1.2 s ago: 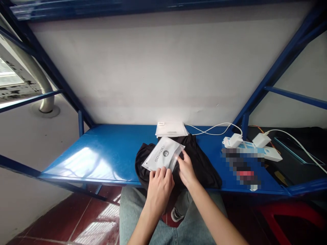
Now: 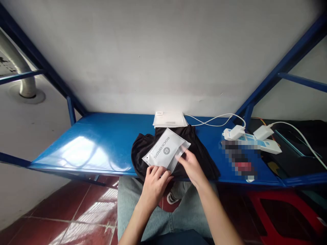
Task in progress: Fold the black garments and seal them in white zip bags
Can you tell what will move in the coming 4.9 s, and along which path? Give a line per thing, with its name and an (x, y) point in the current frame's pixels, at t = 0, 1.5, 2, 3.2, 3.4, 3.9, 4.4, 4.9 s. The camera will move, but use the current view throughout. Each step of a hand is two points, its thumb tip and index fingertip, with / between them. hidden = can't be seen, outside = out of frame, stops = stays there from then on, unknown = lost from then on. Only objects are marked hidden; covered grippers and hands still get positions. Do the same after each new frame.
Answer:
white zip bag with logo: (167, 151) (163, 151) (168, 157) (170, 159) (176, 159) (156, 141) (132, 125) (132, 125)
black garment: hidden hidden hidden hidden hidden hidden (164, 152) (181, 151)
left hand: (171, 175)/(170, 175) (161, 173)/(164, 173) (145, 174)/(152, 176) (167, 159)/(165, 146) (162, 158)/(159, 144) (133, 142)/(134, 128) (151, 156)/(156, 146) (164, 140)/(163, 130)
right hand: (175, 155)/(176, 144) (173, 175)/(167, 173) (184, 162)/(179, 162) (171, 158)/(169, 145) (175, 156)/(179, 143) (147, 136)/(147, 129) (180, 145)/(182, 134) (192, 139)/(193, 133)

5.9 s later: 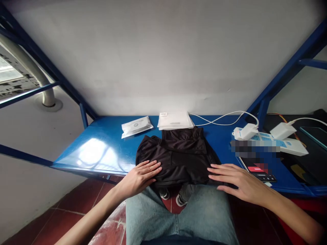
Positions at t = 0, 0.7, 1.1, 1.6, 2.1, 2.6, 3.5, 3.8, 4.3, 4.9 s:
white zip bag with barcode: hidden hidden hidden hidden hidden hidden hidden (172, 120) (158, 155) (158, 158)
black garment: (183, 167) (183, 166) (182, 164) (152, 161) (170, 155) (158, 154) (173, 144) (180, 143) (192, 142) (194, 146)
left hand: (154, 182)/(164, 169) (152, 154)/(153, 159) (160, 155)/(163, 146) (121, 163)/(127, 155) (165, 157)/(166, 143) (145, 160)/(145, 149) (166, 133)/(169, 132) (162, 126)/(163, 126) (160, 169)/(164, 169) (169, 166)/(169, 168)
right hand: (218, 188)/(207, 177) (213, 157)/(213, 164) (198, 151)/(196, 142) (144, 163)/(144, 147) (173, 155)/(171, 145) (160, 161)/(160, 145) (186, 142)/(178, 137) (176, 126)/(174, 124) (194, 146)/(189, 141) (202, 153)/(197, 147)

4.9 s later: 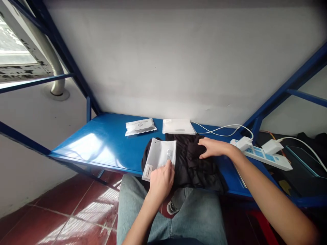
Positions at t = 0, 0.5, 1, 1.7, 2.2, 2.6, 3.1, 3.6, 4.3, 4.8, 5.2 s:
white zip bag with barcode: (161, 159) (160, 158) (166, 154) (174, 153) (174, 154) (174, 154) (179, 150) (178, 151) (172, 158) (170, 160) (171, 162)
black garment: (196, 151) (182, 157) (184, 160) (194, 156) (185, 157) (178, 156) hidden hidden hidden hidden hidden
left hand: (171, 167)/(170, 169) (170, 169)/(171, 169) (173, 171)/(173, 174) (181, 168)/(181, 171) (185, 171)/(184, 173) (182, 169)/(183, 170) (172, 173)/(176, 165) (173, 171)/(177, 167) (150, 170)/(155, 169) (175, 172)/(172, 152) (176, 182)/(173, 155)
right hand: (203, 158)/(198, 152) (187, 161)/(180, 148) (178, 167)/(174, 156) (189, 157)/(192, 150) (182, 153)/(183, 148) (181, 147)/(179, 147) (191, 167)/(191, 157) (183, 168)/(177, 168) (194, 168)/(190, 167) (172, 175)/(170, 157) (193, 178)/(188, 172)

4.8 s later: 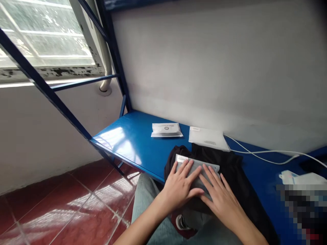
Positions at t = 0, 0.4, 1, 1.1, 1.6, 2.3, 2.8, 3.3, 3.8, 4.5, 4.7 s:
white zip bag with barcode: (198, 174) (199, 176) (199, 176) (200, 171) (166, 128) stops
black garment: hidden hidden hidden hidden hidden hidden (202, 177) (215, 176) (215, 180) (214, 194) (215, 193)
left hand: (204, 191)/(202, 166) (202, 201)/(202, 169) (201, 192)/(206, 172) (203, 186)/(210, 170) (169, 137)/(171, 128) (165, 127)/(166, 121) (185, 133)/(187, 128) (199, 149)/(201, 148) (188, 162)/(193, 164) (191, 209)/(202, 194) (183, 197)/(195, 193)
right hand: (198, 191)/(198, 170) (226, 205)/(221, 195) (219, 188)/(219, 173) (215, 177)/(215, 163) (174, 128)/(174, 126) (167, 127)/(167, 122) (197, 130)/(196, 123) (239, 164)/(233, 155) (252, 190)/(240, 186) (249, 236)/(238, 208) (262, 236)/(246, 216)

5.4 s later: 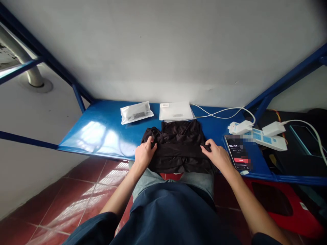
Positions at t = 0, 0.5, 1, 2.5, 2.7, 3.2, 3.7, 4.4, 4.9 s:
white zip bag with barcode: hidden hidden hidden hidden hidden (175, 110) (159, 138) (162, 140) (162, 139)
black garment: (180, 148) (175, 148) (152, 147) (196, 144) (204, 149) (199, 142) (193, 135) (198, 143) (196, 135)
left hand: (156, 143)/(155, 140) (170, 145)/(170, 133) (122, 152)/(125, 147) (186, 145)/(191, 137) (198, 150)/(203, 144) (165, 117)/(165, 117) (162, 149)/(164, 149) (170, 148)/(170, 150) (171, 148)/(170, 150)
right hand: (202, 146)/(205, 144) (180, 149)/(182, 136) (142, 154)/(138, 142) (203, 144)/(197, 134) (214, 148)/(208, 141) (183, 115)/(183, 115) (177, 139)/(173, 140) (195, 145)/(197, 138) (191, 138)/(194, 124)

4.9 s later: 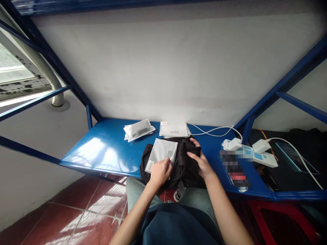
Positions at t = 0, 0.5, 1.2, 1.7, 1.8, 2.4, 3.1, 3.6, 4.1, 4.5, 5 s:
white zip bag with barcode: (162, 154) (164, 152) (167, 153) (172, 154) (172, 155) (171, 159) (169, 162) (165, 164) (135, 126) stops
black garment: (193, 150) (183, 155) (179, 157) (176, 156) (174, 156) hidden hidden hidden hidden hidden hidden
left hand: (171, 163)/(170, 166) (171, 165)/(171, 167) (172, 170)/(173, 171) (175, 176)/(173, 172) (172, 175)/(172, 171) (165, 176)/(166, 178) (169, 165)/(169, 152) (156, 166)/(151, 157) (131, 132)/(130, 125) (136, 130)/(135, 123) (158, 139)/(157, 135)
right hand: (189, 153)/(190, 140) (177, 155)/(175, 149) (173, 158)/(176, 148) (177, 147)/(172, 149) (178, 154)/(176, 150) (178, 172)/(174, 172) (170, 162)/(168, 151) (174, 163)/(178, 152) (145, 122)/(145, 118) (137, 129)/(136, 123) (178, 133)/(180, 128)

